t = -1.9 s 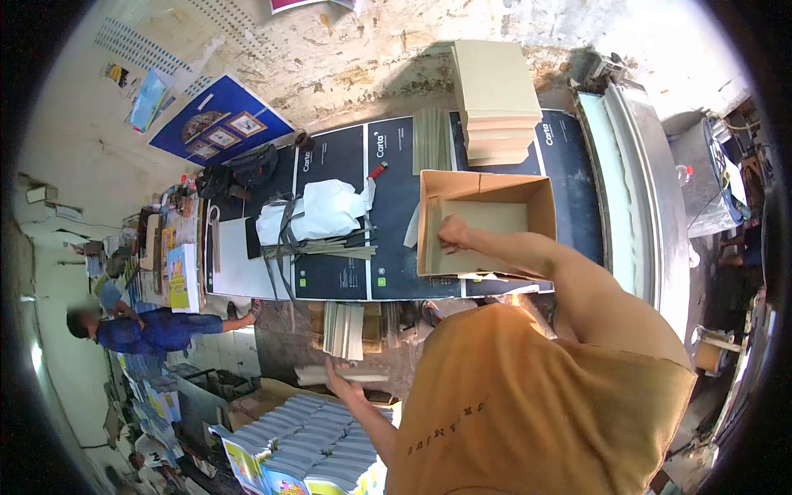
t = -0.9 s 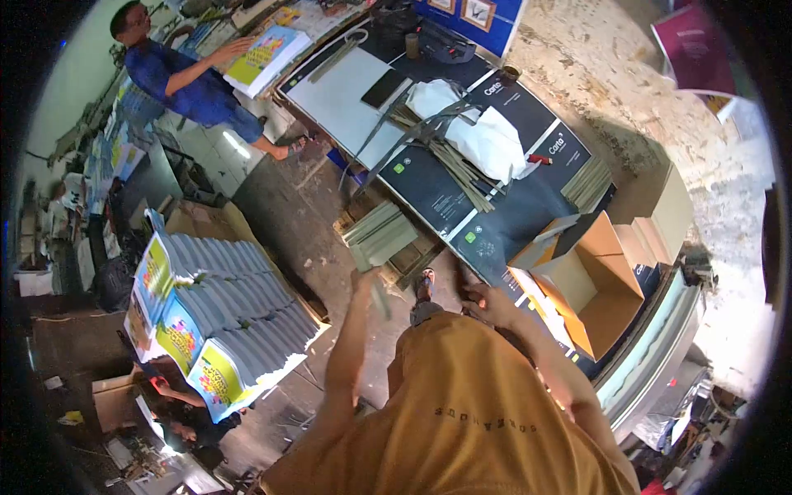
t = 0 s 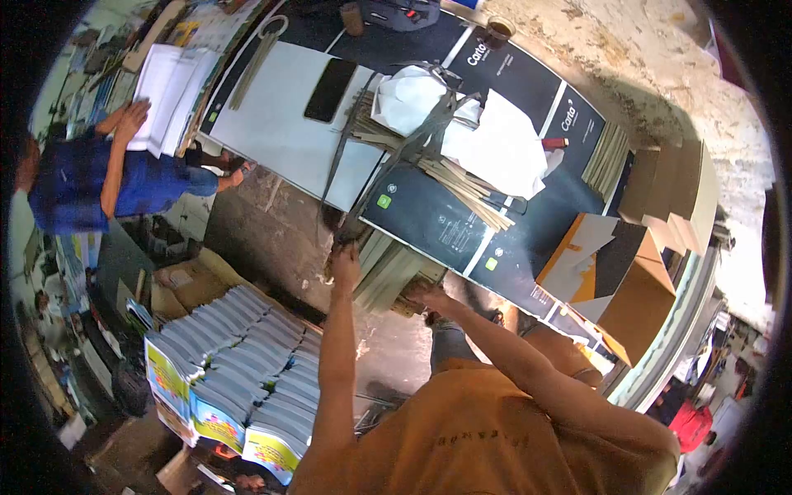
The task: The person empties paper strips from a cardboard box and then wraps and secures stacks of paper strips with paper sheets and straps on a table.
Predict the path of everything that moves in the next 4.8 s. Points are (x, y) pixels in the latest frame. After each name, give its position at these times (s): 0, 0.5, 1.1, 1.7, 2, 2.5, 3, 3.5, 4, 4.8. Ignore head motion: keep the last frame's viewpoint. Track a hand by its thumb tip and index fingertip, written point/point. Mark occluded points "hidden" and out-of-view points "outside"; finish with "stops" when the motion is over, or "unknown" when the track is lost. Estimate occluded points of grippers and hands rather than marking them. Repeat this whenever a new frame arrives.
open cardboard box: (609, 282) (609, 282) (609, 282) (614, 285) (633, 280) stops
handful of grey paper strips: (375, 260) (389, 279) stops
left hand: (356, 245)/(351, 243) (367, 248)/(355, 242) (493, 215)/(483, 204) (567, 287)/(555, 282) (592, 296)/(583, 290) (505, 279)/(502, 272) (440, 189)/(436, 186) (431, 182)/(434, 181) (350, 109)/(333, 112) (357, 131)/(357, 141)
right hand: (409, 306)/(402, 290) (458, 307)/(456, 295) (533, 342)/(533, 327) (648, 359)/(649, 364) (664, 348)/(664, 345) (659, 373)/(662, 367) (474, 218)/(475, 181) (450, 200)/(456, 160) (448, 202)/(457, 165) (462, 220)/(492, 188)

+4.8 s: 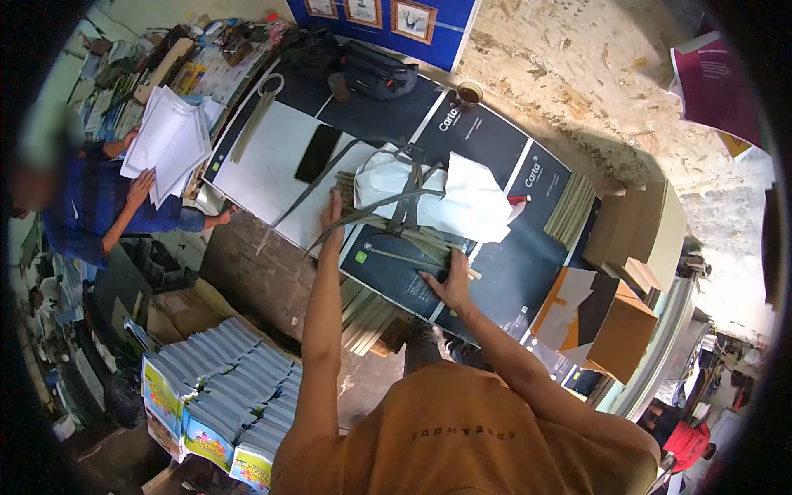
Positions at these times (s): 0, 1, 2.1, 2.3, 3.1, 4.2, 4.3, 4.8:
strapped, paper-wrapped pack of strips: (431, 194) (431, 194) (430, 203) (426, 205) (420, 208) (408, 203) stops
torn white paper sheet: (470, 202) (470, 202) (471, 216) (468, 231) (433, 279) (474, 315) stops
left hand: (339, 196)/(340, 202) (402, 200)/(393, 208) (429, 200)/(405, 183) (410, 203)/(401, 195) (397, 193)/(391, 190) (418, 222)/(376, 214) (424, 235)/(388, 232) (432, 253)/(413, 238)
right hand: (426, 275)/(453, 247) (420, 268)/(446, 230) (456, 237)/(453, 194) (456, 257)/(456, 219) (444, 311)/(436, 298) (441, 246)/(453, 214) (437, 260)/(447, 228) (438, 273)/(446, 250)

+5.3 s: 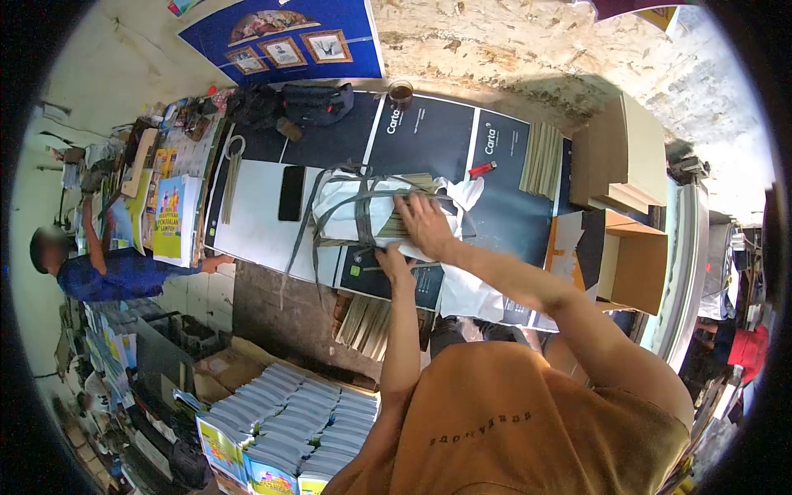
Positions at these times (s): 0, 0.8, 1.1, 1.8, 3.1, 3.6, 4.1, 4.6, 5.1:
thick bunch of grey paper strips: (402, 223) (400, 223) (400, 221) (425, 224) (549, 294) (540, 235) (527, 218) (542, 212) (532, 228)
single grey paper strip: hidden hidden hidden hidden (540, 199) (719, 242) hidden hidden hidden
left hand: (394, 240)/(386, 243) (394, 241)/(398, 241) (392, 242)/(395, 242) (394, 263)/(414, 262) (556, 304)/(553, 288) (549, 250)/(544, 238) (538, 223)/(521, 202) (560, 234)/(551, 204) (550, 245)/(544, 201)
right hand: (412, 227)/(401, 195) (409, 224)/(405, 202) (410, 226)/(409, 205) (464, 246)/(462, 221) (554, 351)/(566, 301) (702, 235)/(698, 214) (522, 276)/(543, 218) (530, 245)/(538, 217) (520, 238)/(528, 219)

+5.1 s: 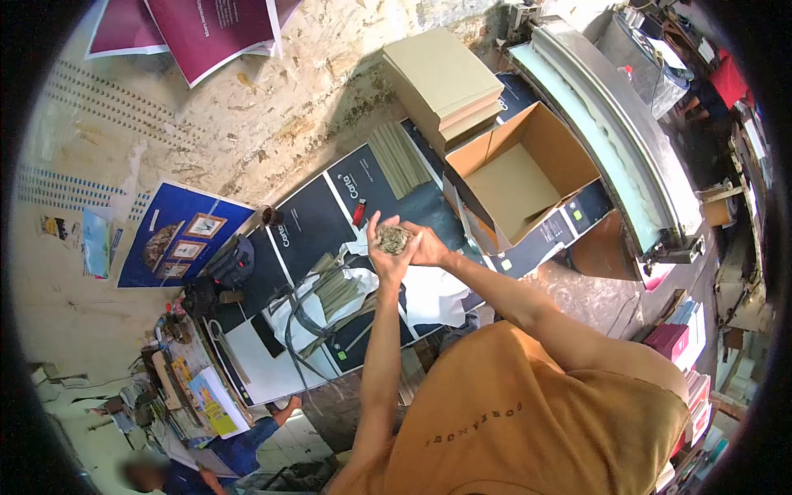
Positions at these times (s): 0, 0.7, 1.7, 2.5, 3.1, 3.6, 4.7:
thick bunch of grey paper strips: (394, 240) (394, 241) (458, 167) (490, 175) (499, 176) stops
left hand: (418, 238)/(381, 214) (418, 238)/(395, 225) (497, 215)/(409, 158) (501, 217)/(483, 213) (382, 335)/(388, 332) (322, 345)/(317, 357) (345, 340)/(353, 335)
right hand: (398, 252)/(393, 232) (404, 263)/(408, 234) (479, 219)/(465, 183) (508, 178)/(487, 167) (500, 262)/(487, 253) (327, 287)/(326, 283) (343, 306)/(320, 284)

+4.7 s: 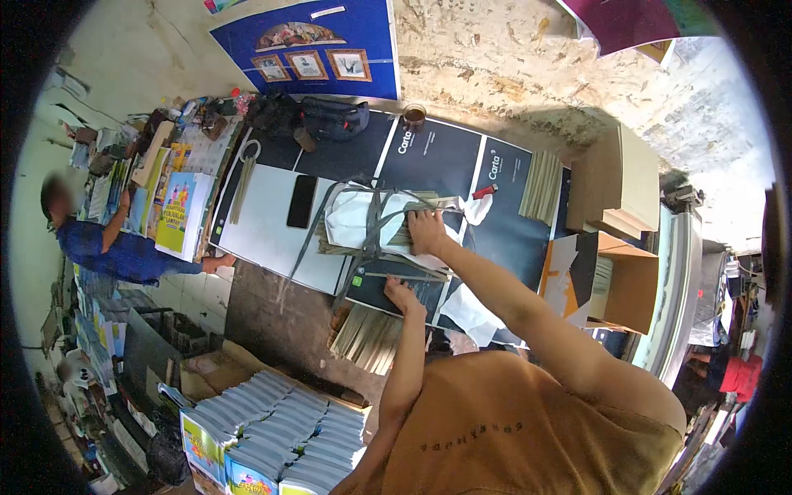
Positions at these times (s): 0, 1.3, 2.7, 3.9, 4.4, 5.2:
bunch of grey paper strips: (411, 231) (411, 228) (598, 304) stops
left hand: (389, 276)/(392, 276) (386, 247)/(343, 219) (390, 337)/(362, 333) (420, 254)/(416, 242) (437, 219)/(431, 210) (424, 229)/(424, 230)
right hand: (414, 247)/(415, 212) (419, 242)/(420, 235) (631, 307)/(632, 291) (414, 229)/(416, 201) (423, 223)/(421, 191) (432, 246)/(433, 225)

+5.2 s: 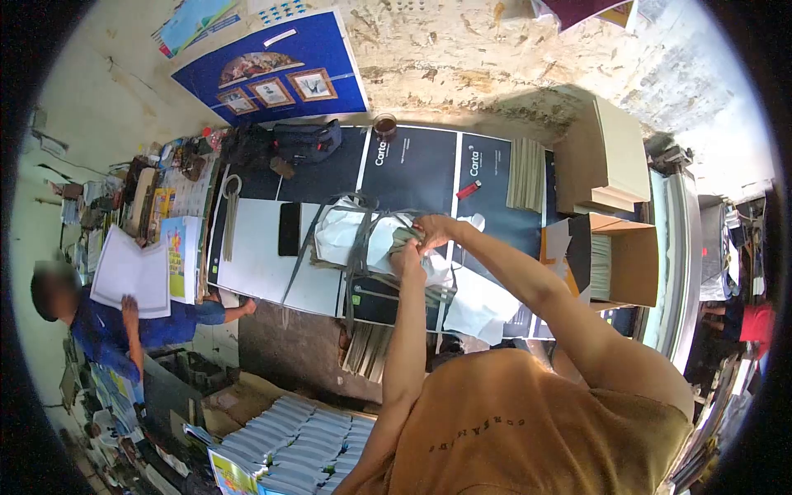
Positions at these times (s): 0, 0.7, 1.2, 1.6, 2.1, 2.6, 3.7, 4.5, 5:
left hand: (413, 238)/(413, 239) (405, 250)/(411, 248) (422, 247)/(395, 265) (418, 253)/(390, 264) (398, 251)/(387, 265) (381, 264)/(376, 264) (388, 260)/(392, 259) (405, 247)/(407, 251) (403, 251)/(403, 254)
right hand: (422, 255)/(420, 233) (418, 250)/(421, 249) (430, 252)/(441, 257) (439, 251)/(443, 243) (428, 281)/(441, 276) (442, 268)/(451, 267) (408, 275)/(411, 265) (406, 279)/(417, 249) (399, 287)/(406, 263)

